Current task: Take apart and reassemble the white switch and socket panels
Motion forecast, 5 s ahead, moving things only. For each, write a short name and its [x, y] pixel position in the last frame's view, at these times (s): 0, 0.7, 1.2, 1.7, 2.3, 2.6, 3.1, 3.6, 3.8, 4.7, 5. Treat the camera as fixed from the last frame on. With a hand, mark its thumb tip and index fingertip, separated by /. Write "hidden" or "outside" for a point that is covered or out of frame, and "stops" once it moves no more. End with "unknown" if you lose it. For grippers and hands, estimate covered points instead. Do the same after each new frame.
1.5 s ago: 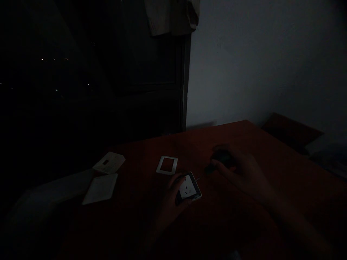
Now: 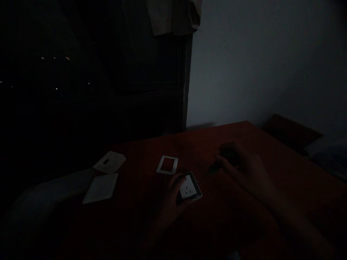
green-handled screwdriver: [218, 165] [209, 168] [204, 163] [204, 164] [204, 161] [202, 160] [204, 159] [203, 160] [202, 162] stops
right hand: [218, 158]/[220, 152] [207, 166]/[209, 159] [203, 164]/[199, 151] [206, 165]/[196, 149] [202, 160]/[198, 148] [204, 164]/[195, 147] [202, 162]/[196, 147] [200, 162]/[196, 147] [202, 165]/[193, 146] [199, 162]/[194, 146] [202, 163]/[192, 144]

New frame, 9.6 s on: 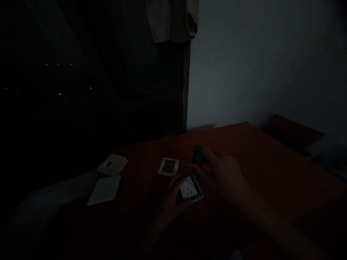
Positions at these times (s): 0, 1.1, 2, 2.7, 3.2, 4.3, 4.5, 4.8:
green-handled screwdriver: [198, 161] [204, 174] stops
left hand: [189, 201]/[189, 178] [139, 206]/[143, 202] [176, 189]/[181, 190] [178, 189]/[182, 192] [179, 192]/[183, 191] [180, 189]/[184, 194] stops
right hand: [194, 165]/[194, 152] [218, 177]/[216, 175] [220, 174]/[216, 171] stops

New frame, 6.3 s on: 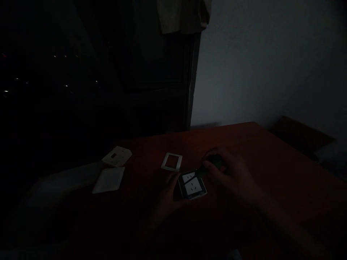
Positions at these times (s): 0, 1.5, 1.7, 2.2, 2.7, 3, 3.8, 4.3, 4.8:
green-handled screwdriver: [205, 168] [188, 161] [188, 160] [188, 160] [185, 164] [188, 159] [187, 158] [185, 163] [186, 160]
right hand: [205, 164]/[205, 162] [185, 165]/[184, 151] [186, 165]/[181, 150] [184, 162]/[182, 148] [184, 166]/[176, 145] [186, 161]/[180, 145] [187, 162]/[179, 145] [188, 166]/[176, 144] [181, 166]/[176, 150]

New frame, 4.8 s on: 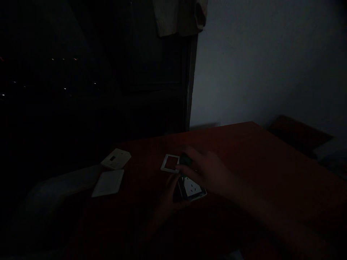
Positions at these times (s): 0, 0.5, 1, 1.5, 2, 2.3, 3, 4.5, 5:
right hand: [180, 168]/[175, 152] [181, 167]/[176, 148] [186, 167]/[173, 145] [182, 166]/[174, 147] [183, 165]/[178, 147] [182, 165]/[177, 149] [184, 167]/[173, 148] stops

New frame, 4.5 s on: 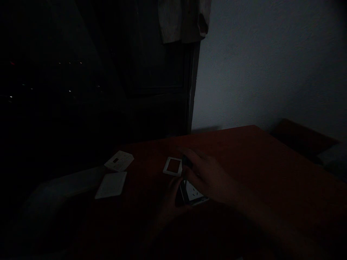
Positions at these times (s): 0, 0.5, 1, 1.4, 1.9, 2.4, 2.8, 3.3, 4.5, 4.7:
green-handled screwdriver: [186, 165] [186, 167] [186, 165] [184, 168] [195, 165] [207, 172] [211, 174] stops
white square socket cover frame: [173, 166] [173, 166] [173, 166] [173, 166] [173, 166] [173, 166] [175, 166] [179, 168] [199, 188] [198, 187]
left hand: [190, 206]/[183, 177] [190, 206]/[183, 177] [191, 207]/[184, 177] [190, 207]/[183, 177] [191, 208]/[184, 178] [177, 189]/[177, 176] [169, 178]/[174, 172] [174, 177]/[176, 178] [193, 204]/[193, 178] [193, 204]/[193, 178]
right hand: [186, 170]/[176, 150] [186, 170]/[177, 153] [177, 168]/[183, 158] [184, 177]/[177, 160] [192, 165]/[193, 155] [216, 173]/[214, 171] [215, 176]/[208, 171] [212, 178]/[206, 173] stops

